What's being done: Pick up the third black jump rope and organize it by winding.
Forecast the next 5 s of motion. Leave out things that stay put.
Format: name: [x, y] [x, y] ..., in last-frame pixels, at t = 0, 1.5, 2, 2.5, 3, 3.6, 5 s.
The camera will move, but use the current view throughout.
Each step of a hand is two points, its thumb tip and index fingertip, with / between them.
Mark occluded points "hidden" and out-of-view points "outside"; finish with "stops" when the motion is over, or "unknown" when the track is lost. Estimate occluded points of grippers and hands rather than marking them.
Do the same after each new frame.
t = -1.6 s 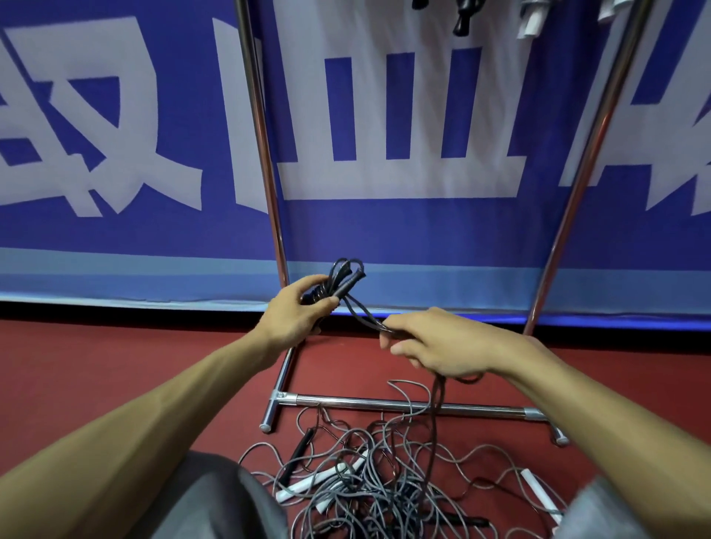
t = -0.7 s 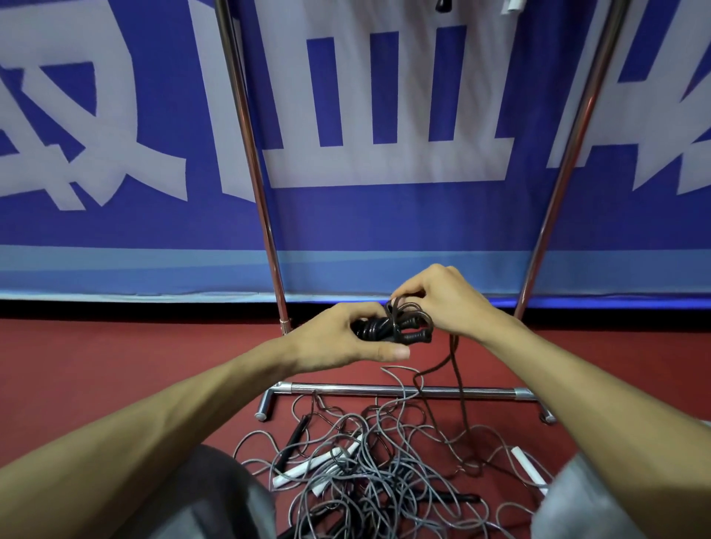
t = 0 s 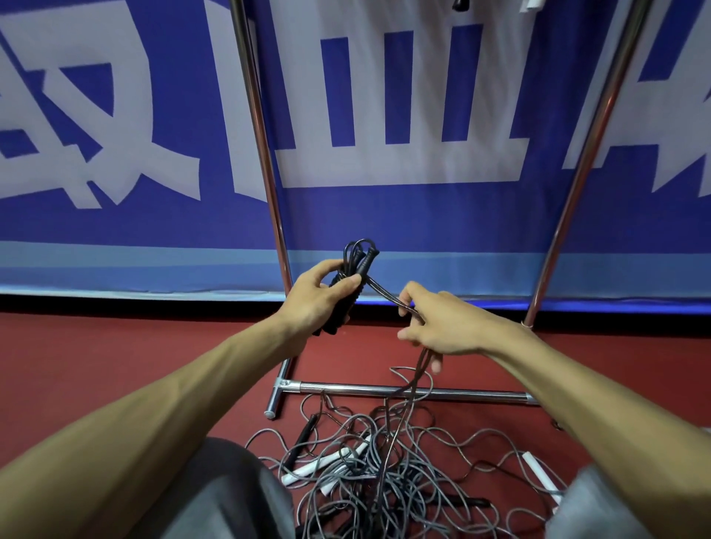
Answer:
black jump rope: [348, 289] [391, 358] [357, 298] [305, 296] [356, 312] [391, 340] [379, 347]
left hand: [361, 273]/[361, 263] [400, 370]/[396, 376] [368, 282]/[375, 294] [312, 271]/[319, 277] [353, 324]/[350, 300] [420, 347]/[411, 345] [380, 371]/[377, 356]
right hand: [396, 333]/[402, 320] [395, 329]/[402, 322] [386, 317]/[395, 315] [366, 302]/[380, 331] [388, 327]/[393, 342] [398, 283]/[399, 297] [382, 324]/[376, 333]

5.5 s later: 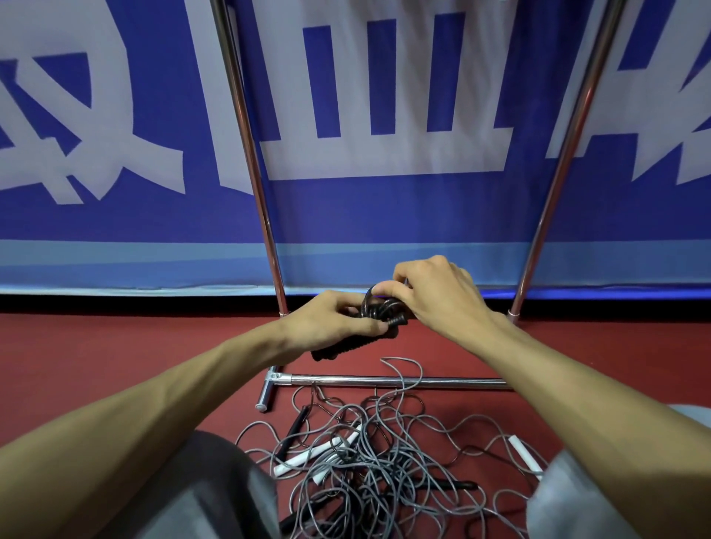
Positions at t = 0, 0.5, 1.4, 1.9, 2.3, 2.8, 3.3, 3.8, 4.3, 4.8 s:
black jump rope: [364, 329] [348, 302] [341, 300] [347, 290] [351, 281] [359, 261] [359, 267] [345, 298] [376, 241] [362, 38]
left hand: [389, 325]/[396, 320] [368, 277]/[373, 260] [361, 268]/[367, 275] [361, 256]/[374, 257] [362, 253]/[366, 232] [367, 261]/[375, 241] [371, 273]/[378, 243] [367, 276]/[372, 262] [348, 214]/[360, 184] outside
right hand: [373, 283]/[398, 289] [389, 283]/[400, 303] [394, 228]/[380, 231] [385, 251]/[387, 228] [377, 251]/[386, 235] [386, 250]/[385, 248] [374, 253]/[394, 244] [386, 230]/[383, 235] [366, 126]/[360, 136] outside

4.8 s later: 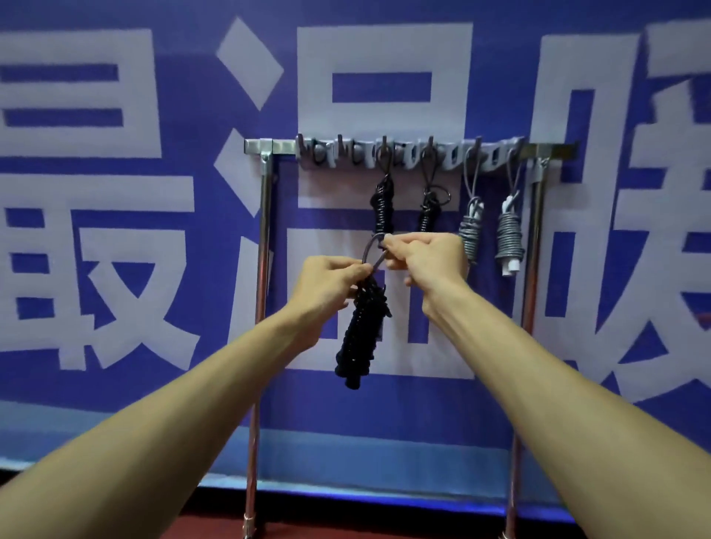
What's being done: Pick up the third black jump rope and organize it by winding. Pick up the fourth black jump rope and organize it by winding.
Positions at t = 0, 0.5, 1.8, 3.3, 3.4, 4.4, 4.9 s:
black jump rope: [362, 331] [348, 221] [331, 268] stops
black jump rope: hidden hidden hidden outside outside [304, 495] outside
left hand: [371, 265]/[378, 272] [341, 163]/[347, 175] [332, 385]/[345, 386] outside outside [306, 478]/[305, 468] [345, 536]/[341, 533]
right hand: [384, 237]/[385, 242] [362, 148]/[362, 159] [363, 364]/[352, 357] outside outside outside [366, 464]/[367, 470]

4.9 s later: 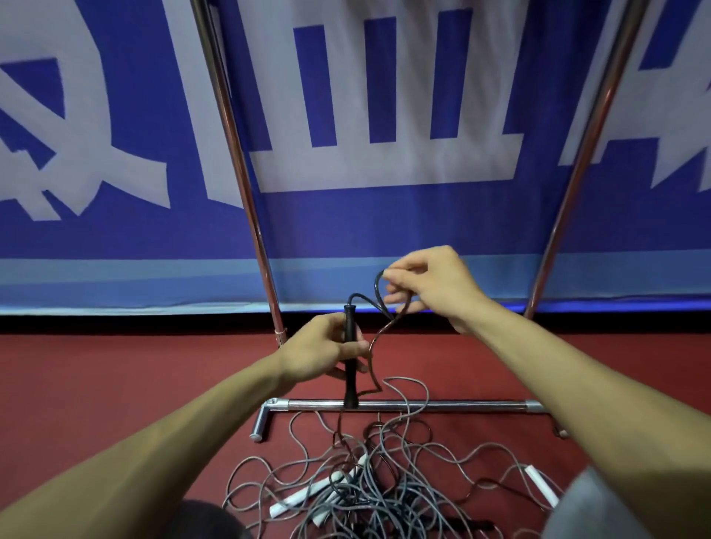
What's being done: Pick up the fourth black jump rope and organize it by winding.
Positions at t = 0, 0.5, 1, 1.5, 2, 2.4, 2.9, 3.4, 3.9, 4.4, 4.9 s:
black jump rope: [352, 353] [392, 343] [355, 281] [310, 290] [361, 349] [355, 328] [306, 267] [326, 338] [366, 336] [314, 260] [308, 323]
left hand: [367, 343]/[362, 341] [404, 333]/[406, 330] [360, 259]/[363, 262] [312, 269]/[316, 273] [381, 342]/[386, 339] [372, 318]/[371, 321] [303, 239]/[304, 245] [345, 326]/[349, 318] [380, 313]/[379, 319] [305, 233]/[306, 239] [319, 308]/[321, 301]
right hand: [386, 276]/[386, 281] [403, 248]/[401, 258] [397, 280]/[384, 282] [365, 301]/[365, 307] [438, 224]/[427, 227] [432, 233]/[420, 246] [366, 349]/[360, 358] [394, 253]/[381, 251] [433, 230]/[424, 233] [384, 314]/[355, 305] [388, 291]/[379, 292]

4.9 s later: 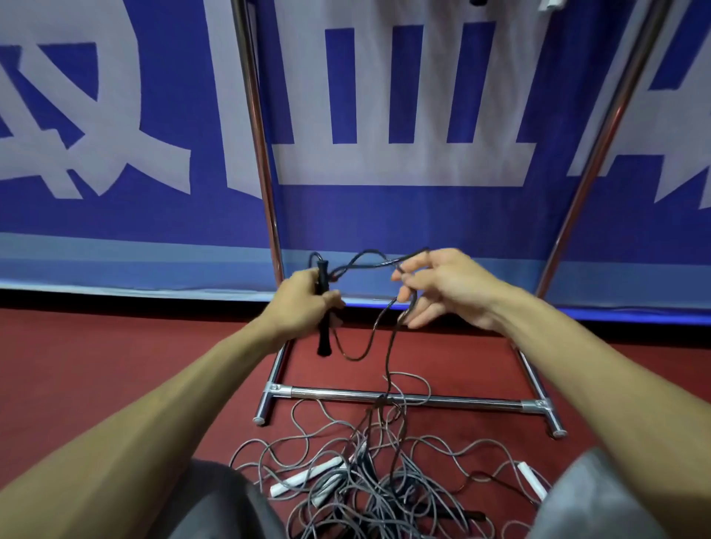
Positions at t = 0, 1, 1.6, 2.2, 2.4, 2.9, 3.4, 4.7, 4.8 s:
black jump rope: [325, 307] [372, 287] [329, 277] [364, 340] [359, 343] [383, 321] [359, 297] [333, 288] [342, 307]
left hand: [336, 295]/[337, 288] [381, 263]/[380, 263] [341, 254]/[340, 252] [384, 338]/[382, 338] [376, 338]/[375, 339] [406, 317]/[402, 309] [377, 283]/[370, 279] [343, 267]/[338, 265] [356, 288]/[352, 281]
right hand: [404, 281]/[396, 281] [423, 289]/[407, 293] [390, 301]/[389, 311] [452, 233]/[452, 253] [457, 222]/[452, 240] [422, 229]/[416, 246] [403, 310]/[424, 320] [388, 288]/[400, 309] [404, 264]/[403, 282]

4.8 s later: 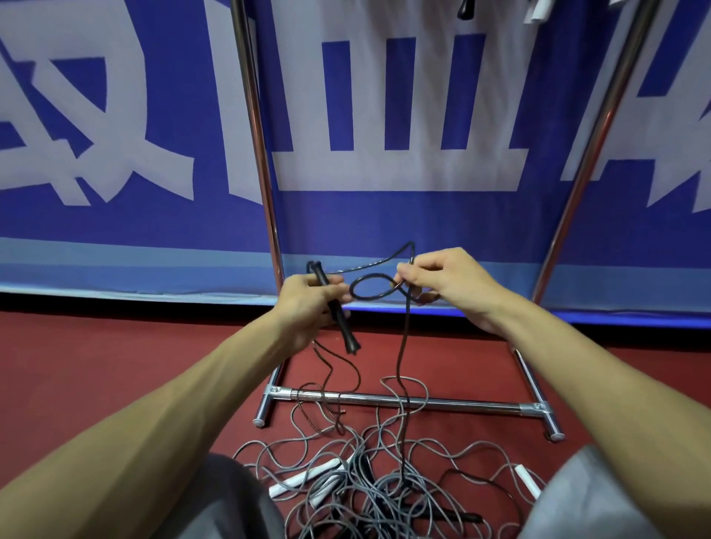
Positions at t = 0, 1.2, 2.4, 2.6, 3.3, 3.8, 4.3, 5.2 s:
black jump rope: [336, 308] [356, 311] [376, 339] [398, 346] [343, 256] [342, 295] [381, 337] [336, 288]
left hand: [350, 290]/[347, 283] [372, 291]/[370, 288] [397, 333]/[408, 317] [420, 342]/[425, 337] [348, 224]/[344, 231] [359, 272]/[356, 267] [399, 318]/[413, 319] [341, 253]/[345, 255]
right hand: [395, 267]/[394, 284] [444, 274]/[438, 274] [430, 237]/[427, 233] [451, 235]/[457, 231] [410, 329]/[378, 320] [395, 272]/[391, 274] [448, 234]/[452, 231] [403, 301]/[398, 304]

